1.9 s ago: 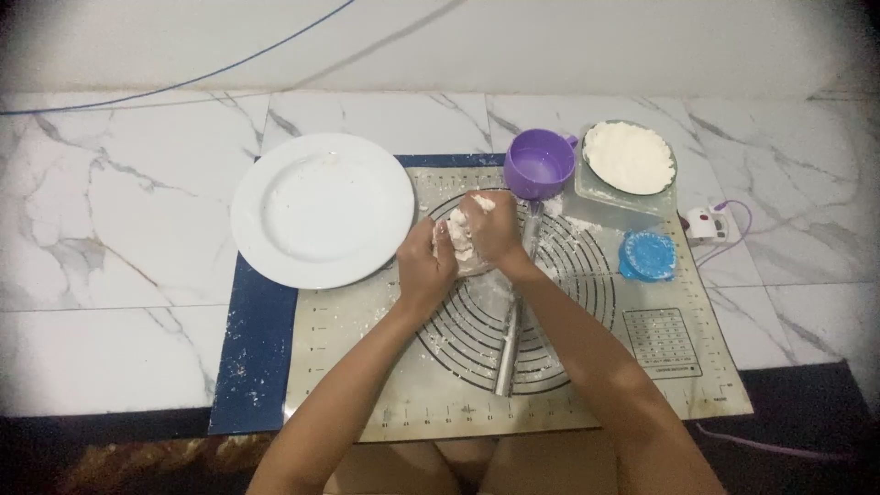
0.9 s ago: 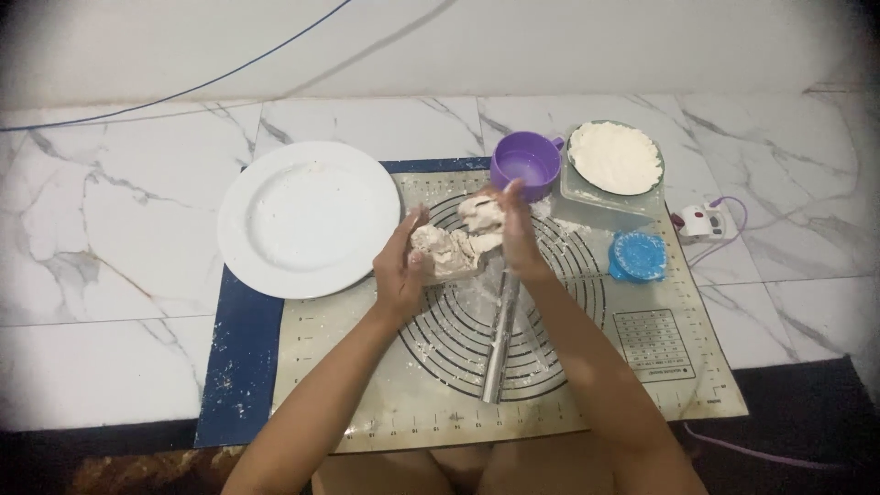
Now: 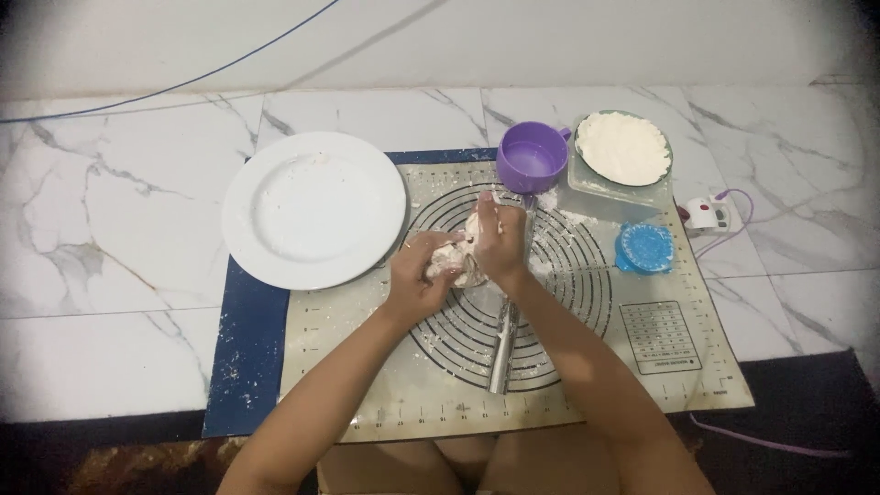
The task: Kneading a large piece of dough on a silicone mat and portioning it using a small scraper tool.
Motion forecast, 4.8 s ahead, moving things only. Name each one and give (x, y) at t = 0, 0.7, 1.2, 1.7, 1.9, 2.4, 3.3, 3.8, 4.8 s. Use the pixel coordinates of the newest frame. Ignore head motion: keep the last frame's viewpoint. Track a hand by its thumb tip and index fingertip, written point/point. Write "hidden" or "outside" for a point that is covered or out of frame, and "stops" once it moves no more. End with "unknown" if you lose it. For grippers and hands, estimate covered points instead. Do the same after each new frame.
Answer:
large lump of white dough: (457, 257) (450, 250) (441, 244) (435, 236) (438, 237) (435, 232) (437, 235) (442, 233) (460, 251)
left hand: (463, 267)/(459, 242) (450, 246)/(424, 209) (445, 240)/(416, 207) (383, 238)/(416, 197) (388, 245)/(420, 195) (393, 267)/(395, 201) (429, 263)/(410, 201) (426, 238)/(413, 194) (443, 249)/(457, 208)
right hand: (492, 193)/(480, 241) (508, 184)/(471, 188) (463, 232)/(449, 198) (415, 262)/(442, 200) (431, 232)/(440, 196) (408, 241)/(430, 198) (434, 171)/(441, 206) (456, 152)/(455, 203) (451, 268)/(455, 224)

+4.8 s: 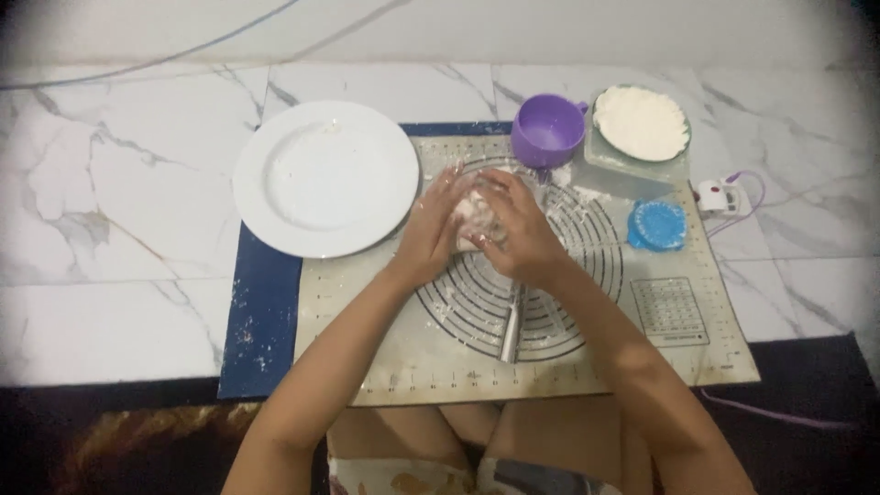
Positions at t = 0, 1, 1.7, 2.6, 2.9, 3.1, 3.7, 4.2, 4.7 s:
large lump of white dough: (476, 219) (446, 187) (465, 201) (469, 203) (469, 202) (469, 201) (470, 203) (466, 201) (461, 196)
metal rolling pin: (521, 268) (521, 268) (521, 268) (528, 261) (538, 262) (539, 262) (533, 261) (520, 259) (520, 259)
left hand: (458, 216)/(473, 176) (458, 193)/(432, 146) (459, 194)/(441, 159) (458, 191)/(447, 164) (458, 191)/(447, 165) (459, 190)/(448, 165) (459, 191)/(446, 166) (458, 192)/(447, 166) (451, 190)/(451, 168)
right hand: (467, 234)/(471, 190) (434, 225)/(450, 156) (470, 235)/(473, 165) (523, 257)/(521, 253) (532, 252)/(540, 252) (501, 259)/(517, 250) (510, 241)/(519, 237) (469, 231)/(493, 186) (470, 227)/(490, 198)

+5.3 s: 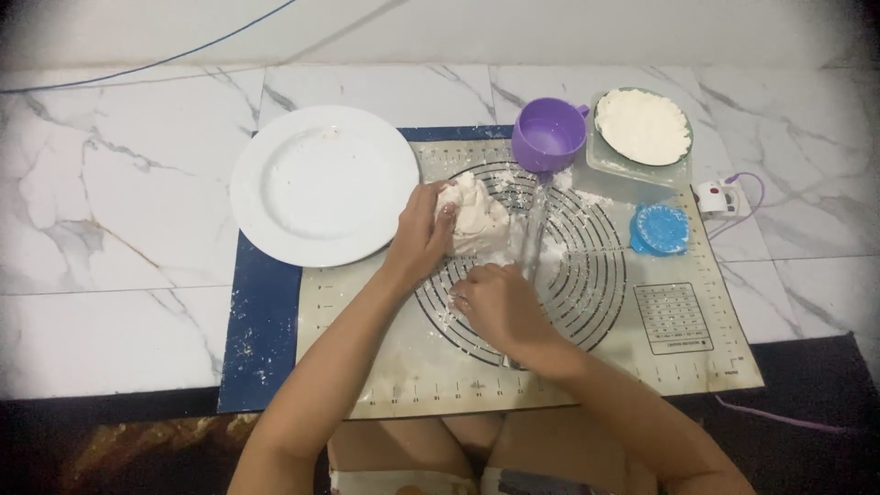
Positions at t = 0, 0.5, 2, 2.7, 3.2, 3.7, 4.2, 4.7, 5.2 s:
left hand: (450, 201)/(454, 184) (448, 200)/(449, 192) (477, 221)/(442, 184) (476, 221)/(441, 183) (488, 240)/(434, 165) (480, 261)/(441, 169) (479, 257)/(457, 180) stops
right hand: (455, 299)/(457, 293) (490, 230)/(498, 232) (539, 276)/(530, 258) (510, 263)/(512, 247) (491, 255)/(484, 172) (479, 247)/(472, 184) (510, 214)/(500, 194) (494, 222)/(496, 214) (505, 214)/(502, 211)

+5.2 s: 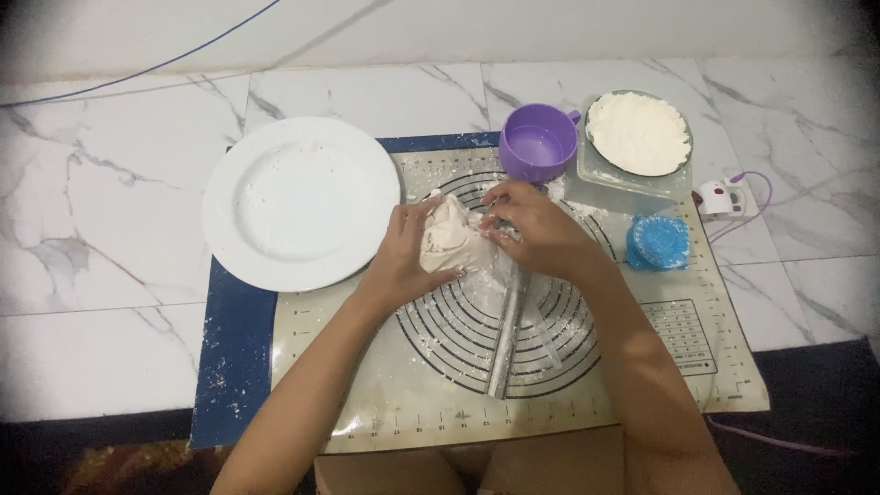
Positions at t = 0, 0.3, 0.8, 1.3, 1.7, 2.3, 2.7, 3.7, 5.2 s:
large lump of white dough: (452, 235) (451, 236) (452, 235) (455, 235) (455, 235) (450, 232) (450, 234) (434, 235) (441, 232)
left hand: (463, 278)/(439, 200) (462, 277)/(439, 199) (462, 276)/(437, 201) (464, 275)/(437, 198) (463, 276)/(436, 196) (464, 272)/(421, 188) (470, 276)/(427, 189) (416, 263)/(404, 174) (424, 234)/(412, 176)
right hand: (490, 235)/(488, 231) (477, 235)/(483, 233) (489, 232)/(491, 224) (488, 213)/(495, 204) (591, 154)/(585, 125) (589, 147)/(612, 128) (614, 132)/(621, 112) (424, 289)/(434, 191) (442, 284)/(429, 198)

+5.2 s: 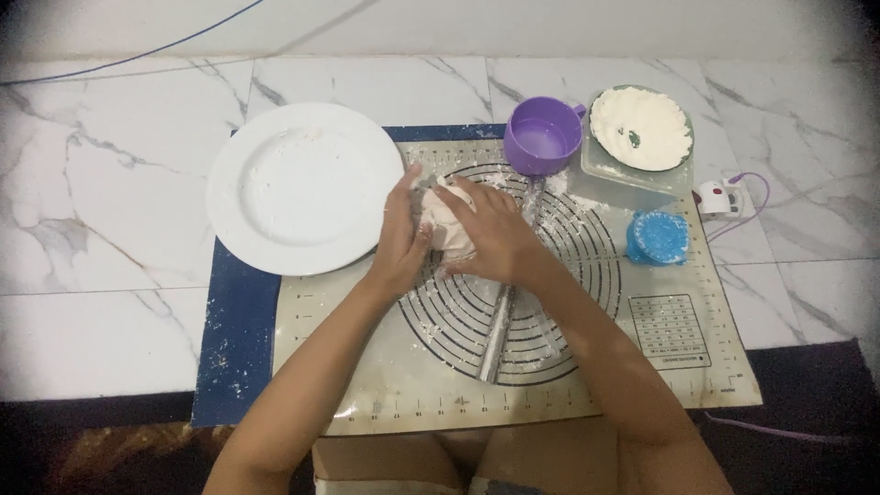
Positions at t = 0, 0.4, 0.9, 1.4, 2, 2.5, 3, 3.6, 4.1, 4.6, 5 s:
large lump of white dough: (445, 220) (464, 221) (460, 208) (456, 205) (461, 202) (462, 200) (452, 211) (454, 213) (455, 199) (433, 172) (459, 177)
small portion of white dough: hidden hidden hidden hidden hidden (495, 190) (496, 181) (507, 211) (540, 195) (522, 203) (492, 234)
left hand: (430, 220)/(418, 164) (474, 278)/(448, 186) (472, 249)/(426, 174) (474, 249)/(438, 179) (462, 239)/(448, 185) (466, 240)/(450, 185) (470, 258)/(441, 182) (461, 253)/(434, 181) (460, 227)/(419, 187) (426, 179)/(403, 176) (450, 191)/(431, 158)
right hand: (444, 272)/(434, 186) (475, 257)/(463, 186) (471, 238)/(463, 172) (476, 235)/(464, 176) (475, 229)/(468, 186) (488, 213)/(489, 172) (525, 158)/(497, 155) (538, 157)/(496, 195) (564, 142)/(544, 178) (545, 148)/(535, 170) (484, 186)/(498, 242)

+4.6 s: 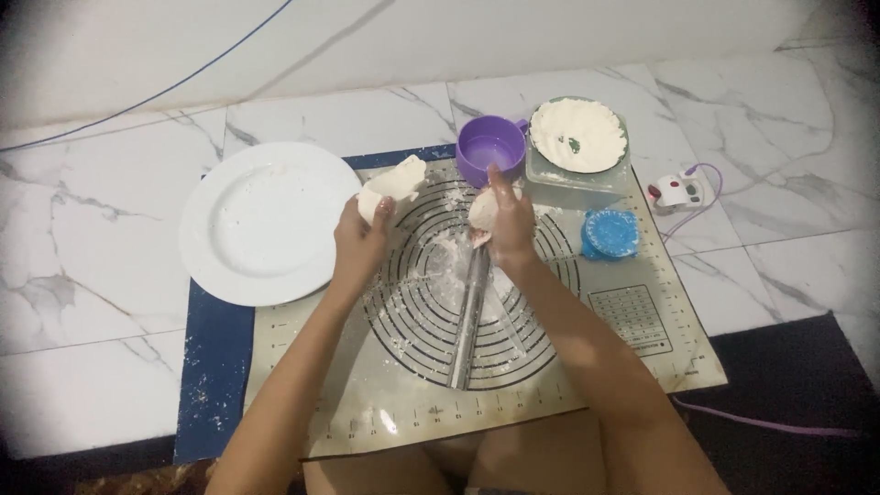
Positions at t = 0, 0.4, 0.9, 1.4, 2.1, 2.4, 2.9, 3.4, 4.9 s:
large lump of white dough: (392, 188) (416, 191) (422, 190) (404, 189) stops
small portion of white dough: (485, 210) (459, 242) (458, 227) (447, 244) (431, 261) (428, 266) (445, 216) (433, 241) (443, 259)
left hand: (389, 196)/(371, 194) (414, 205)/(395, 176) (408, 232)/(405, 180) (398, 258)/(373, 229) (404, 237)/(396, 234) (402, 232)/(391, 230) (417, 233)/(407, 225) (444, 255)/(416, 207) (450, 287)/(429, 250)
right hand: (499, 157)/(496, 179) (446, 198)/(467, 249) (458, 242)/(462, 209) (448, 257)/(447, 230) (435, 277)/(441, 256) (425, 277)/(425, 249) (438, 233)/(448, 203) (443, 199)/(423, 220) (435, 197)/(423, 237)

